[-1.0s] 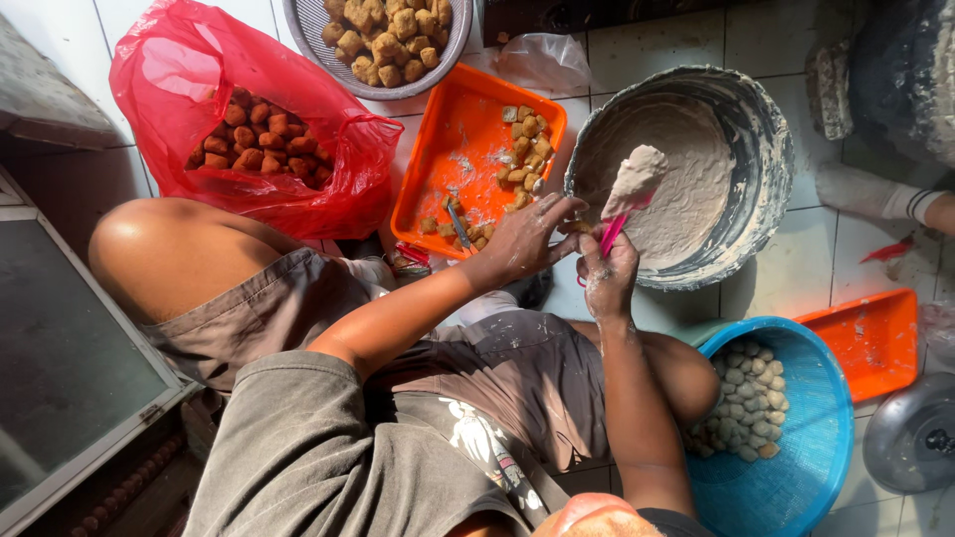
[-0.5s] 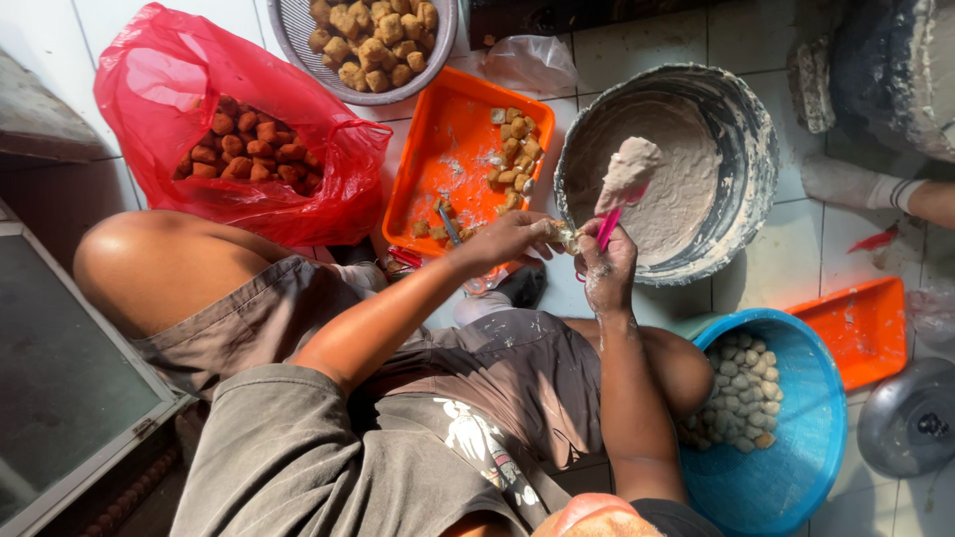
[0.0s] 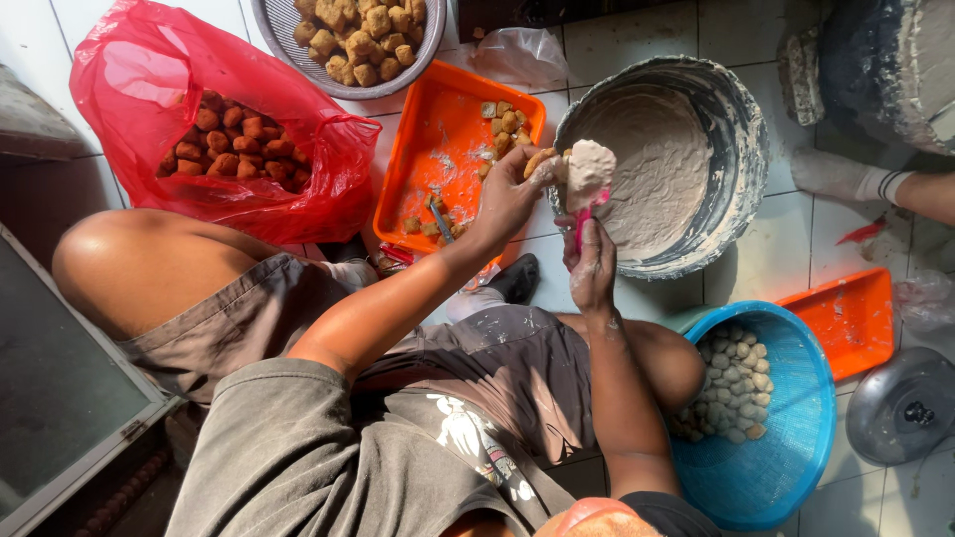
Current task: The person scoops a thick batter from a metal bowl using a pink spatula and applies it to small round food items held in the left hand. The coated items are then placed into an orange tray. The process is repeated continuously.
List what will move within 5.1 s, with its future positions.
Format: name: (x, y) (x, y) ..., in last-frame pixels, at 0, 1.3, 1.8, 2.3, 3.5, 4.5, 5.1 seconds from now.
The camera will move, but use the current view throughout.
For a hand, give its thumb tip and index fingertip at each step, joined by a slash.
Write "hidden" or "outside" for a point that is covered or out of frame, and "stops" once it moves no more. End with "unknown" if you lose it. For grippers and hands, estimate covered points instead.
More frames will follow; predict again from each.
pink spatula: (588, 197) (615, 168) (604, 201) (593, 199) (643, 192) (621, 203) (616, 200)
left hand: (554, 165)/(554, 161) outside (423, 205)/(420, 180) (436, 222)/(444, 200) (517, 191)/(510, 175) (567, 217)/(563, 211) (560, 218)/(562, 218)
right hand: (593, 220)/(561, 223) (614, 209)/(602, 202) (613, 220)/(612, 209) (606, 225)/(598, 213) (621, 218)/(618, 225) (576, 226)/(582, 219) (582, 229)/(577, 229)

